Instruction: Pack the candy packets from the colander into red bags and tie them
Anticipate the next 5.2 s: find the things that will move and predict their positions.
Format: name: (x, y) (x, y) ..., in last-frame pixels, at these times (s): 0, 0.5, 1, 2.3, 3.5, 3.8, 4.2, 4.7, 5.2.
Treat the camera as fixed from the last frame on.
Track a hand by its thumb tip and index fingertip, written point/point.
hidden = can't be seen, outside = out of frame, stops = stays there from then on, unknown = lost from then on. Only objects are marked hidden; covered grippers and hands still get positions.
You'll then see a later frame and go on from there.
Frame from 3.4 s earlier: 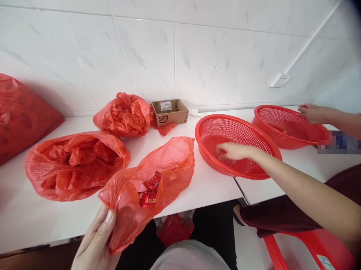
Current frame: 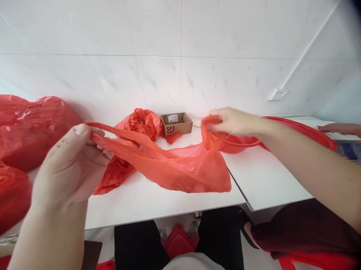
small red plastic bag: (183, 167) (172, 162) (176, 189) (177, 194) (181, 197) (185, 190) (182, 187) (186, 183) (178, 184)
left hand: (85, 129)/(88, 131) (126, 118)/(140, 111) (170, 139)/(173, 148) (157, 173)/(165, 162) (166, 182)/(167, 189) (163, 182)/(165, 188) (162, 181)/(162, 188) (171, 184)/(167, 171) (182, 186)/(179, 173)
right hand: (209, 123)/(209, 116) (203, 127)/(203, 117) (158, 137)/(146, 127) (190, 159)/(191, 168) (190, 193)/(194, 188) (201, 179)/(205, 185) (201, 173)/(202, 175) (207, 169)/(201, 169) (185, 181)/(186, 169)

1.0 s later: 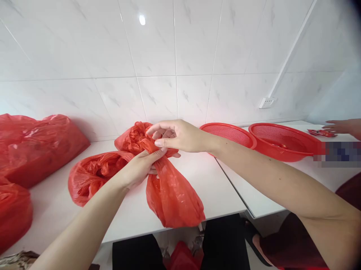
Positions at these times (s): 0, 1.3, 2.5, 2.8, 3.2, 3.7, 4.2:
small red plastic bag: (174, 195) (176, 201) (182, 206) (185, 199) (183, 196) (186, 192) (178, 193)
left hand: (167, 149)/(170, 157) (157, 182)/(164, 171) (167, 191)/(168, 199) (163, 191)/(165, 198) (162, 190)/(163, 198) (172, 193)/(167, 180) (182, 195)/(179, 182)
right hand: (156, 148)/(146, 140) (187, 166)/(189, 175) (190, 201)/(193, 196) (199, 187)/(204, 192) (200, 180)/(201, 183) (205, 176)/(200, 177) (185, 190)/(186, 177)

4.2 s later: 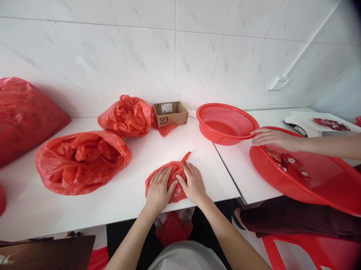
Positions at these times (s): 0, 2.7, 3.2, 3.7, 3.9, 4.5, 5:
open red bag stuffed with bags: (83, 162) (83, 162) (83, 162) (83, 162) (83, 162) (59, 155) (87, 170)
red plastic colander: (307, 171) (231, 144) (215, 147) stops
right hand: (178, 177)/(180, 164) (204, 144)/(203, 137) (192, 181)/(192, 179) (192, 181)/(192, 180) (192, 181)/(192, 179) (192, 180)/(191, 179) (127, 182)/(119, 181)

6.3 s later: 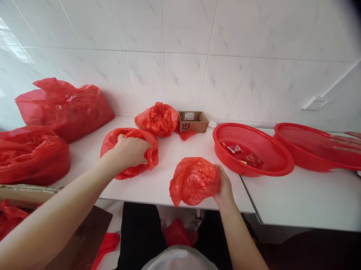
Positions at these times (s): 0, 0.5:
small red plastic bag: (194, 181) (202, 186)
left hand: (143, 158)/(144, 155) (184, 228)/(184, 226)
right hand: (214, 169)/(214, 170) (225, 181)/(225, 183)

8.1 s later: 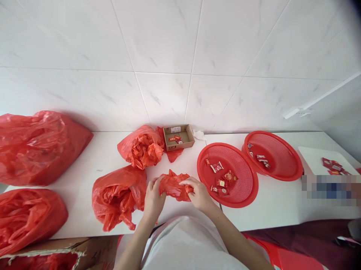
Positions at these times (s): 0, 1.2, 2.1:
small red plastic bag: (176, 186) (175, 202) (186, 202)
left hand: (165, 191)/(164, 177) (158, 201)/(161, 194) (168, 200)/(163, 190)
right hand: (192, 192)/(180, 185) (185, 210)/(183, 199) (209, 163)/(209, 159)

